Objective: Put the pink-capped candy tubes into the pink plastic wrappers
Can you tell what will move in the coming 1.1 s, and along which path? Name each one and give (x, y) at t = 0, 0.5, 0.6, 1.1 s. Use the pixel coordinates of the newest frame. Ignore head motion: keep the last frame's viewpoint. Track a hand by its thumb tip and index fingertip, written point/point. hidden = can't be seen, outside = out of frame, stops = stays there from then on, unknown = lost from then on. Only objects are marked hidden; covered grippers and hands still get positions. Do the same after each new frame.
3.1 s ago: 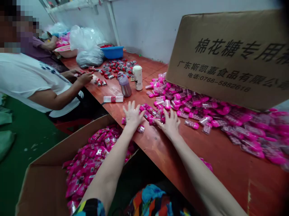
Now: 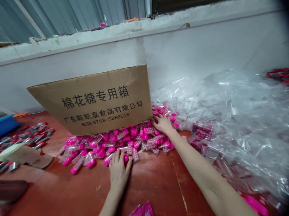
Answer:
brown printed cardboard box: (97, 101) (97, 101) (97, 101) (108, 98)
heap of pink-capped candy tubes: (120, 141) (130, 150) (127, 153) (118, 150)
left hand: (128, 157)/(124, 151) (132, 160)/(128, 149) stops
right hand: (152, 121)/(153, 117) (138, 131)/(135, 122) (133, 131)/(126, 123) (122, 120)/(111, 116)

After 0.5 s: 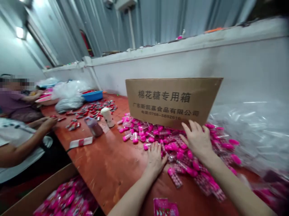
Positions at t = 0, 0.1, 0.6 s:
brown printed cardboard box: (171, 102) (171, 102) (171, 95)
heap of pink-capped candy tubes: (176, 144) (175, 144) (170, 138)
right hand: (182, 133)/(182, 124) (177, 130)/(174, 121) (170, 117)/(162, 110)

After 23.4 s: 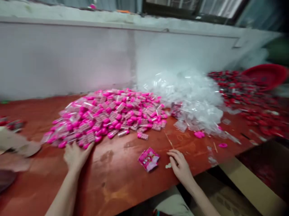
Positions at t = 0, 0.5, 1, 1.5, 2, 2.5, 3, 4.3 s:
pink plastic wrappers: (149, 159) (149, 159) (149, 159) (149, 159) (148, 166) (142, 169) (140, 173) (133, 173)
heap of pink-capped candy tubes: (108, 115) (114, 114) (122, 118) (117, 119) stops
pink-capped candy tube: (143, 136) (143, 136) (142, 150) (144, 151) (144, 151) (144, 151) (144, 151) (139, 147)
left hand: (92, 140)/(78, 139) (115, 138)/(98, 131) (126, 146)/(120, 137) (126, 162)/(128, 159) (151, 175)/(148, 160) (145, 179)/(145, 171) (142, 171)/(145, 184) (123, 169)/(121, 175)
right hand: (171, 157)/(168, 155) (149, 119)/(150, 115) (137, 134)/(135, 126) (159, 135)/(157, 130) (153, 165)/(147, 158) (152, 169)/(146, 165) (151, 173)/(144, 170) (147, 149)/(144, 147)

